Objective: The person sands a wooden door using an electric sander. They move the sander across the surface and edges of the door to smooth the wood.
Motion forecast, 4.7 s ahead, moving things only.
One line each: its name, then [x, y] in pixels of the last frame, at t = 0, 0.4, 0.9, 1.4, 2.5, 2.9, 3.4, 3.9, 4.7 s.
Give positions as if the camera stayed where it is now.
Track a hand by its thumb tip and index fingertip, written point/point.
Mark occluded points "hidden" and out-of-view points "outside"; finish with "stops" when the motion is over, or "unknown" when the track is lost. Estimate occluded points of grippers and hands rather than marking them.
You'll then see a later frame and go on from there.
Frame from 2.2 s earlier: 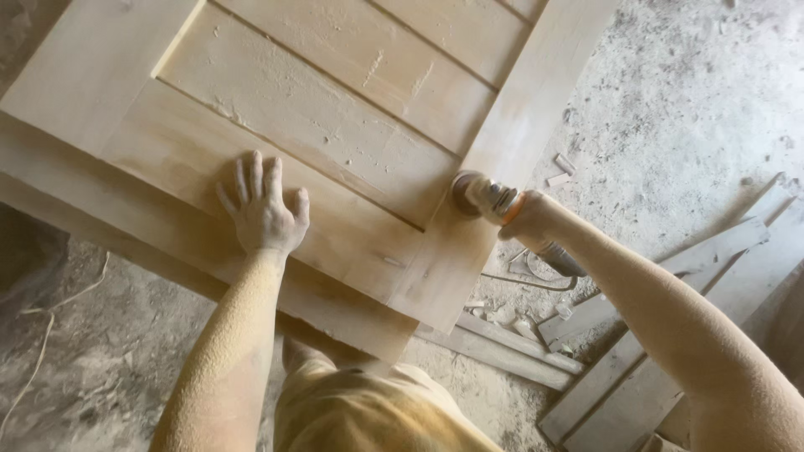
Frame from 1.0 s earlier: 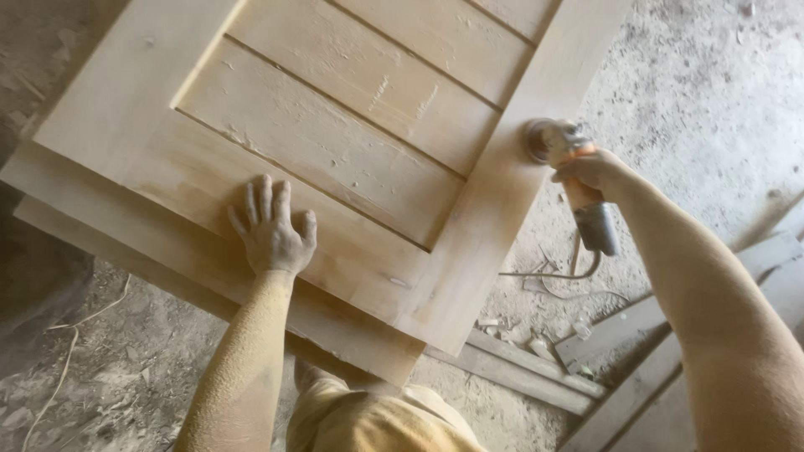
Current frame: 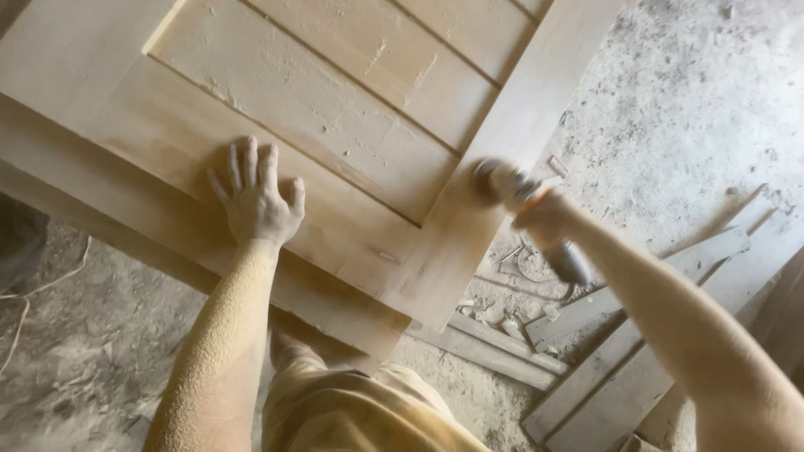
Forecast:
orange and black electric sander: [536, 217] [508, 248] [553, 142] [539, 154] [531, 196] [564, 146] [547, 182] [470, 326] [521, 265]
right hand: [518, 225]/[526, 204] [505, 273]/[508, 255] [527, 140]/[542, 130] [514, 152]/[524, 141] [510, 204]/[518, 188] [540, 140]/[555, 134] [525, 183]/[540, 169] [466, 337]/[462, 319] [499, 269]/[515, 251]

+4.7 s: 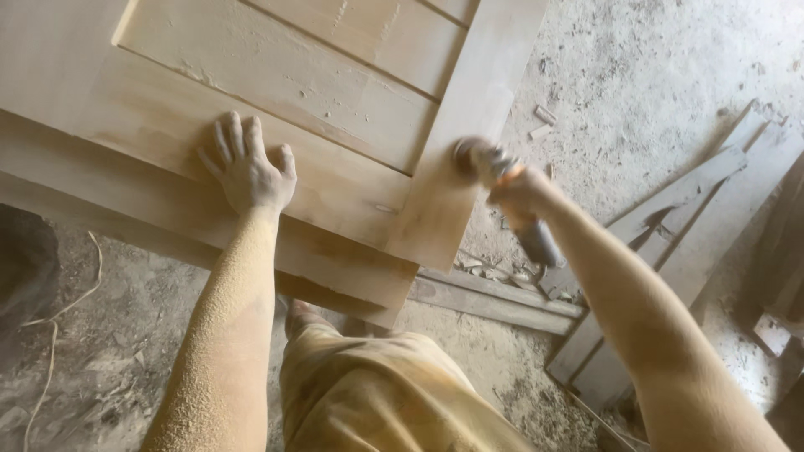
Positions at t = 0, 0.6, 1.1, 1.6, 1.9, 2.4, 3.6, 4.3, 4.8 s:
orange and black electric sander: [511, 198] [475, 236] [457, 248] [490, 255] [543, 152] [569, 41] [540, 94] [504, 162] [402, 424]
left hand: [285, 150]/[253, 120] [284, 157]/[253, 125] [284, 167]/[260, 134] [323, 158]/[297, 125] [333, 157]/[312, 129] [332, 157]/[310, 133] [330, 157]/[309, 133] [332, 154]/[315, 125] [310, 152]/[305, 145]
right hand: [491, 205]/[504, 187] [454, 236]/[467, 230] [435, 249]/[451, 240] [478, 272]/[483, 250] [527, 162]/[532, 144] [545, 34]/[566, 29] [517, 98]/[524, 87] [487, 174]/[499, 159] [384, 414]/[399, 390]

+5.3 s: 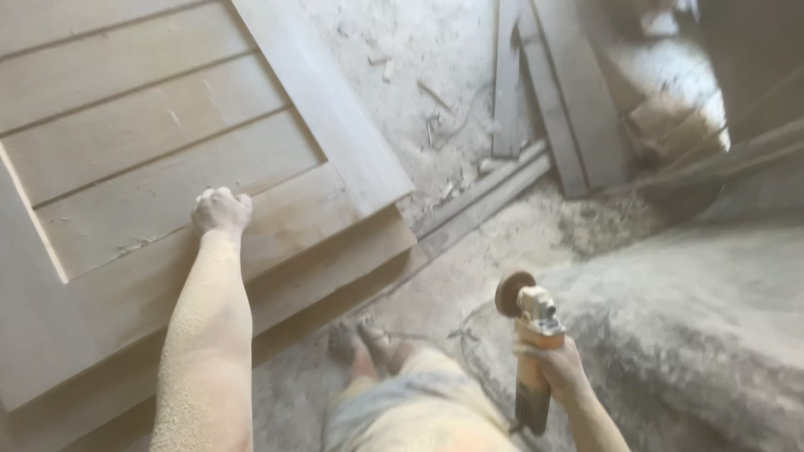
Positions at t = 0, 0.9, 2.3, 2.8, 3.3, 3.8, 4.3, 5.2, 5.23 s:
orange and black electric sander: [535, 349] [502, 286] [273, 359] [350, 317] [391, 285] [207, 380] [167, 415] [396, 312] [401, 309]
left hand: [238, 193]/[228, 196] [233, 192]/[228, 199] [195, 419]/[206, 385] [289, 373]/[310, 315] [342, 326]/[355, 275] outside/[145, 398] outside/[78, 439] [325, 352]/[353, 300] [332, 346]/[359, 295]
right hand: [519, 348]/[523, 330] [492, 285]/[494, 265] [253, 363]/[256, 357] [332, 313]/[337, 309] [378, 288]/[380, 283] [186, 386]/[201, 380] [146, 419]/[153, 409] [383, 298]/[389, 294] [387, 295]/[393, 291]

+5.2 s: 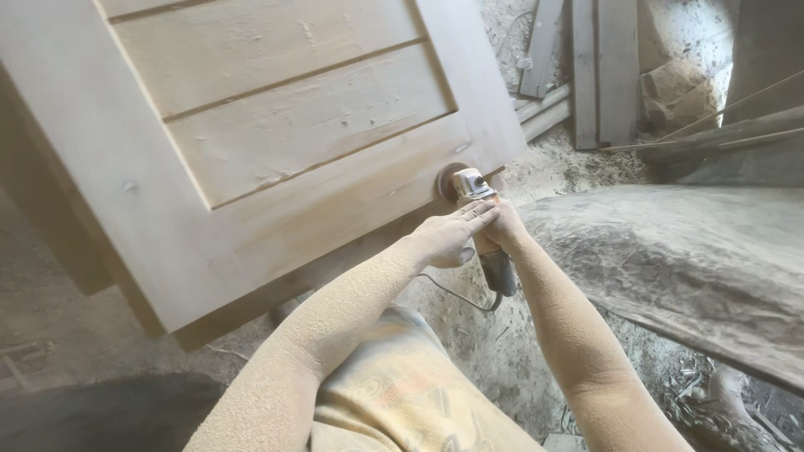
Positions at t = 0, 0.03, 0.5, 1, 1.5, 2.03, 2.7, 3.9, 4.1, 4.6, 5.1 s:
orange and black electric sander: [484, 226] [488, 223] [479, 199] [336, 233] [330, 226] [459, 179] [418, 185] [421, 181] [466, 166] [501, 164] [298, 227]
left hand: [465, 250]/[497, 207] [470, 245]/[502, 202] [468, 225]/[487, 175] [314, 298]/[296, 238] [309, 290]/[292, 229] [443, 207]/[461, 153] [384, 224]/[402, 168] [398, 226]/[406, 160] [442, 196]/[462, 135] [482, 178]/[507, 130] [288, 290]/[252, 228]
right hand: [473, 212]/[477, 209] [477, 210]/[480, 207] [461, 192]/[463, 182] [320, 242]/[319, 230] [312, 231]/[317, 224] [446, 180]/[445, 173] [401, 186]/[404, 180] [398, 176]/[412, 177] [444, 155]/[452, 154] [481, 146]/[480, 150] [275, 234]/[289, 227]

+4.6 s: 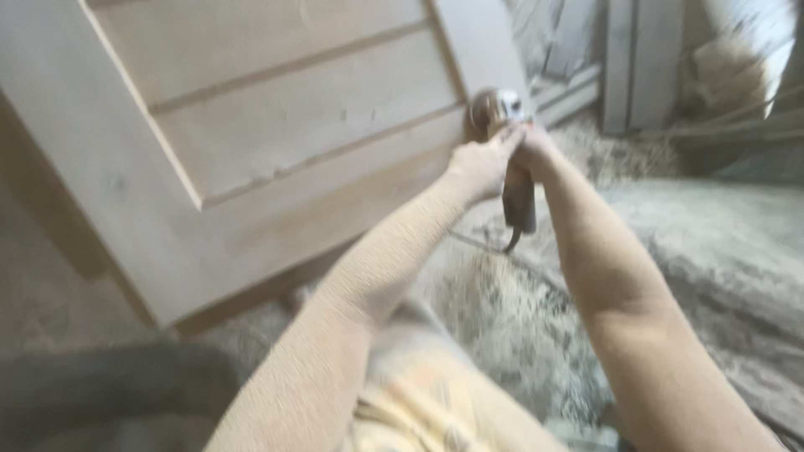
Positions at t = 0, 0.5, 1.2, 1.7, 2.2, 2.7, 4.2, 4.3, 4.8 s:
orange and black electric sander: [515, 156] [297, 223] [392, 217] [509, 166] [435, 186] [254, 268] [372, 241] [325, 261] [319, 286]
left hand: [491, 175]/[522, 124] [284, 291]/[245, 231] [360, 276]/[363, 212] [482, 189]/[513, 136] [401, 233]/[413, 173] [248, 342]/[215, 292] [345, 311]/[342, 251] [301, 339]/[292, 274] [278, 364]/[283, 301]
right hand: [494, 136]/[493, 140] [273, 231]/[287, 223] [356, 214]/[372, 211] [493, 145]/[496, 151] [410, 181]/[420, 184] [241, 290]/[262, 272] [350, 250]/[354, 247] [300, 279]/[314, 264] [291, 300]/[302, 288]

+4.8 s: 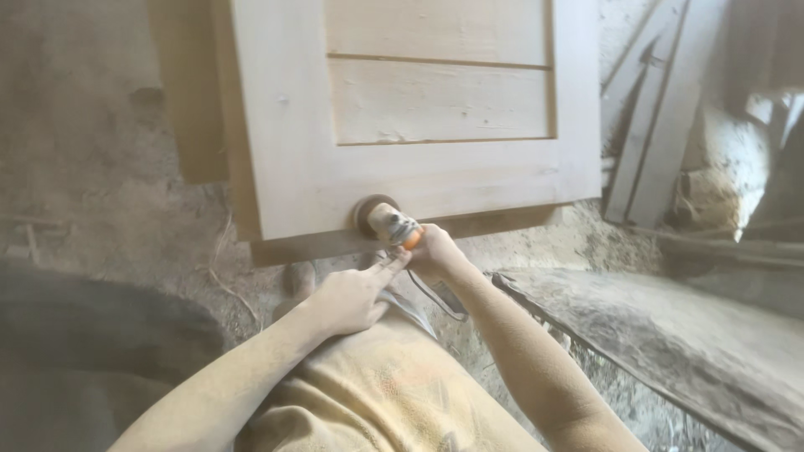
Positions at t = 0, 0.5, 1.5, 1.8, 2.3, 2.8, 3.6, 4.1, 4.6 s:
orange and black electric sander: [418, 250] [540, 248] [396, 243] [330, 236] [524, 233] [584, 216] [555, 192] [370, 205] [489, 212]
left hand: [380, 302]/[403, 247] [511, 259]/[551, 228] [374, 299]/[377, 242] [321, 310]/[311, 246] [354, 179]/[339, 143] [355, 171]/[337, 142] [349, 168]/[338, 141] [254, 225]/[234, 214] [331, 191]/[329, 164]
right hand: [393, 255]/[400, 249] [528, 233]/[529, 237] [370, 252]/[380, 243] [311, 262]/[329, 247] [504, 232]/[510, 221] [572, 203]/[576, 203] [537, 182]/[546, 176] [355, 226]/[361, 207] [466, 217]/[474, 203]

